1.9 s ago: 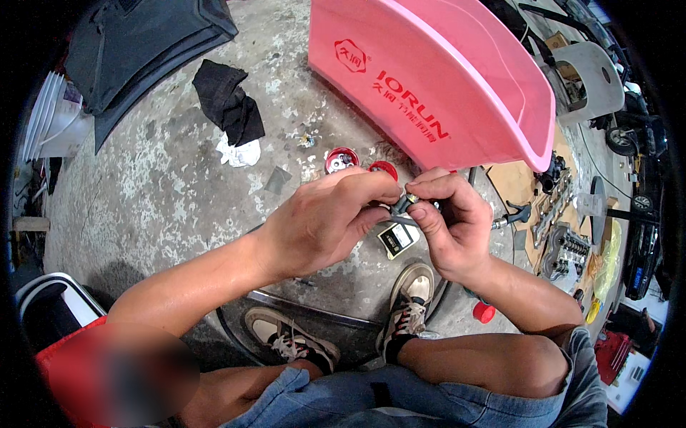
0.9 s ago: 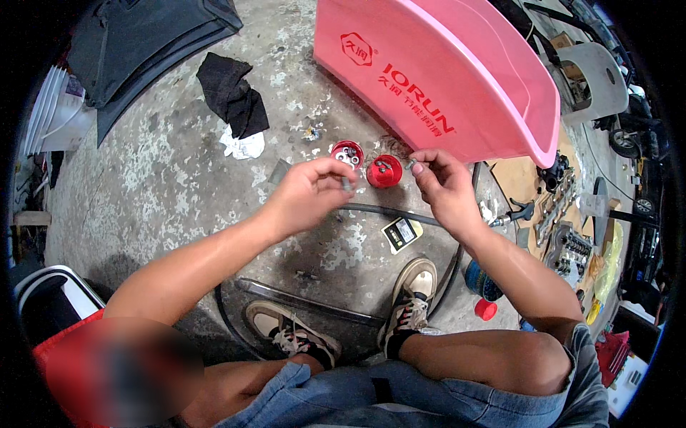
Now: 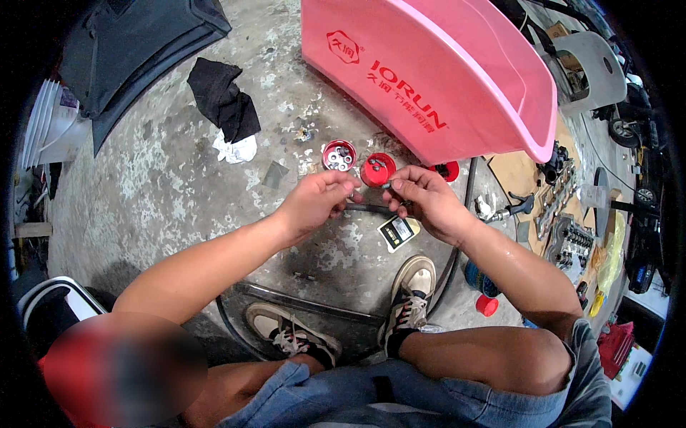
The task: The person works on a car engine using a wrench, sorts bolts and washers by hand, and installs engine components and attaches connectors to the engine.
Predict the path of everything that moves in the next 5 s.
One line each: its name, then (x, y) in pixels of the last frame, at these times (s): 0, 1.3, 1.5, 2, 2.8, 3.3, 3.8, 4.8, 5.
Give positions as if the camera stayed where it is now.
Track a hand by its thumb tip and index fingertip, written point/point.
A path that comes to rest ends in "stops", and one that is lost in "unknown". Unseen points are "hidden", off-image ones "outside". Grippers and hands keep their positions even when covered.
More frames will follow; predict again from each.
silver flange bolt: (386, 185) (385, 180) (381, 183) (371, 199) (330, 203) (334, 211) hidden hidden hidden
silver flange bolt: hidden (342, 209) (334, 213) (353, 190) (347, 201) (351, 206) hidden hidden hidden
silver flange bolt: (355, 193) (356, 184) (352, 191) (356, 171) (357, 176) (374, 190) (380, 193) hidden hidden
silver bolt with dark washer: hidden hidden hidden hidden (422, 162) (404, 175) (397, 181) hidden hidden
left hand: (350, 189)/(358, 191) (350, 175)/(376, 175) (350, 181)/(377, 180) (346, 162)/(373, 158) (344, 164)/(381, 163) (361, 177)/(388, 178) (365, 180)/(388, 186) (324, 217)/(328, 229) (330, 216)/(339, 221)
right hand: (394, 182)/(391, 186) (396, 187)/(391, 170) (394, 192)/(389, 171) (382, 207)/(379, 192) (423, 159)/(404, 149) (412, 170)/(398, 156) (408, 177)/(398, 164) (387, 183)/(377, 172) (397, 183)/(385, 171)

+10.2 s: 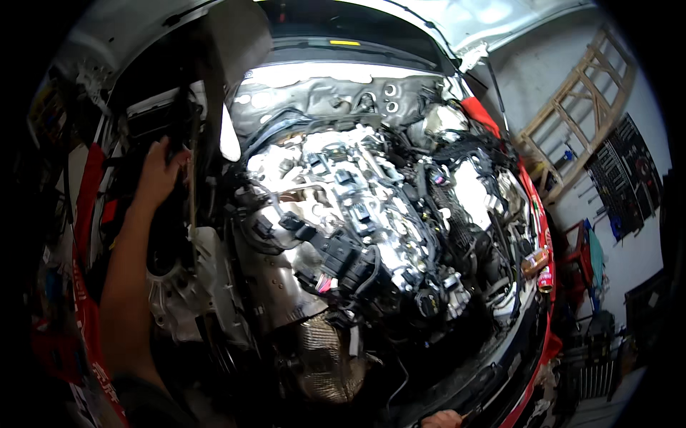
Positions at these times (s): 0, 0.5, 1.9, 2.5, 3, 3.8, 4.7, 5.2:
work light with metal shade and bar handle: (223, 66) (578, 108) (526, 233) (465, 254) (501, 251) (567, 199) (510, 234) (476, 205)
left hand: (186, 155)/(172, 139) (411, 369)/(378, 363) (517, 264)/(501, 270) (468, 280)/(455, 293) (488, 287)/(475, 302) (552, 217)/(547, 224) (504, 235)/(499, 244) (499, 224)/(496, 233)
right hand: outside (413, 427)/(418, 424) (567, 354)/(563, 357) (554, 355)/(553, 354) (560, 299)/(558, 301) (548, 202)/(548, 205) (515, 132)/(511, 136) (507, 123)/(503, 127)

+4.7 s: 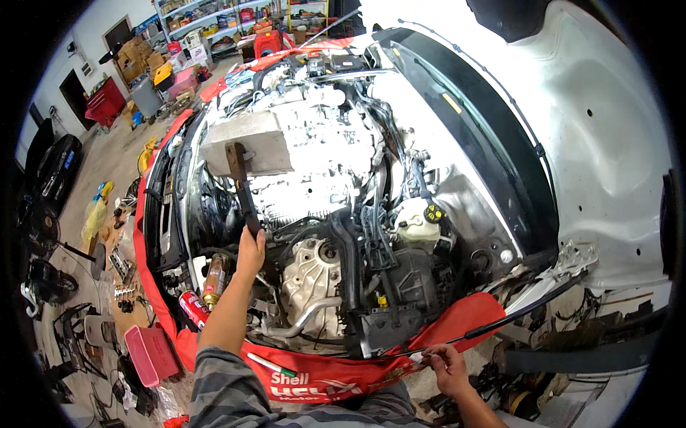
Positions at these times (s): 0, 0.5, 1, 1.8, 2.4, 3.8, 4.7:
work light with metal shade and bar handle: (243, 156) (287, 178) (272, 193) (278, 178) stops
left hand: (261, 232)/(257, 230) (278, 246)/(271, 240) (270, 263)/(258, 252) (360, 174)/(364, 174) (360, 147)/(358, 157) (369, 141)/(364, 146) (369, 145)/(363, 144)
right hand: (433, 356)/(428, 352) (448, 331)/(443, 332) (439, 325)/(437, 324) (392, 189)/(391, 185) (374, 156)/(374, 160) (372, 160)/(372, 162) (369, 158)/(372, 160)

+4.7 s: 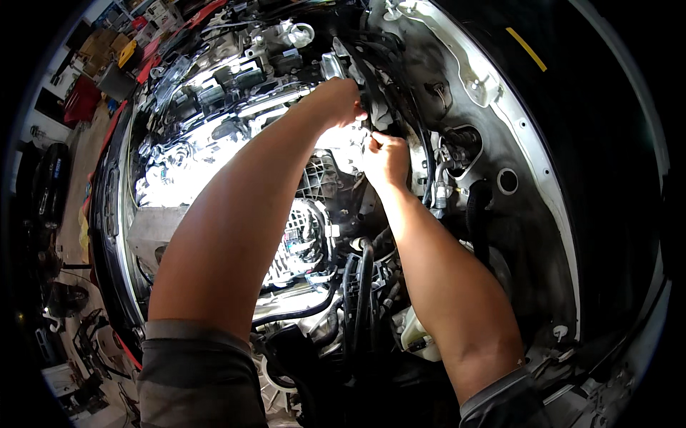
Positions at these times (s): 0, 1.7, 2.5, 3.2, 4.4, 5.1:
left hand: (361, 115)/(350, 114) (377, 132)/(377, 130) (404, 170)/(417, 170) (389, 165)/(396, 162) (372, 159)/(377, 157) (368, 152)/(372, 152)
right hand: (362, 140)/(368, 141) (371, 116)/(361, 115) (366, 99)/(365, 99) (365, 109)/(365, 111) (364, 116)/(365, 113) (365, 118)/(366, 117)

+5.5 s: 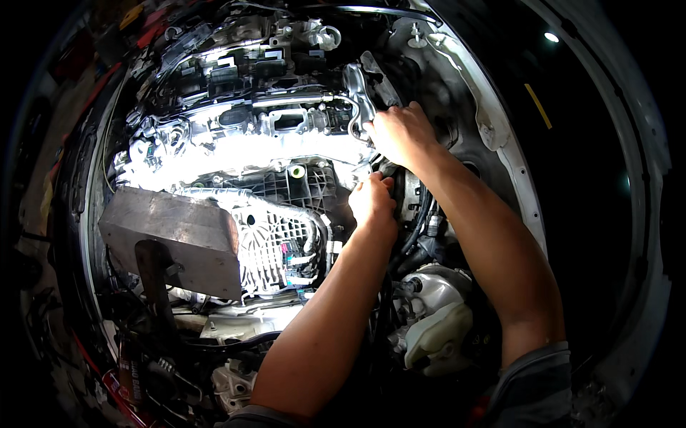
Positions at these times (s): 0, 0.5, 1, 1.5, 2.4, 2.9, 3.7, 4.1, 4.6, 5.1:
left hand: (378, 174)/(380, 175) (376, 174)/(377, 174) (377, 174)/(379, 176) (377, 174)/(379, 177) (376, 174)/(377, 177) (377, 178)/(379, 176) (381, 179)/(384, 179) (383, 181)/(388, 181) (382, 179)/(387, 176) (443, 168)/(442, 148)
right hand: (367, 126)/(386, 134) (375, 133)/(379, 130) (371, 131)/(381, 136) (374, 128)/(390, 136) (366, 124)/(383, 134) (368, 125)/(383, 131) (365, 129)/(383, 133) (377, 125)/(387, 131) (366, 123)/(385, 133) (447, 205)/(439, 178)

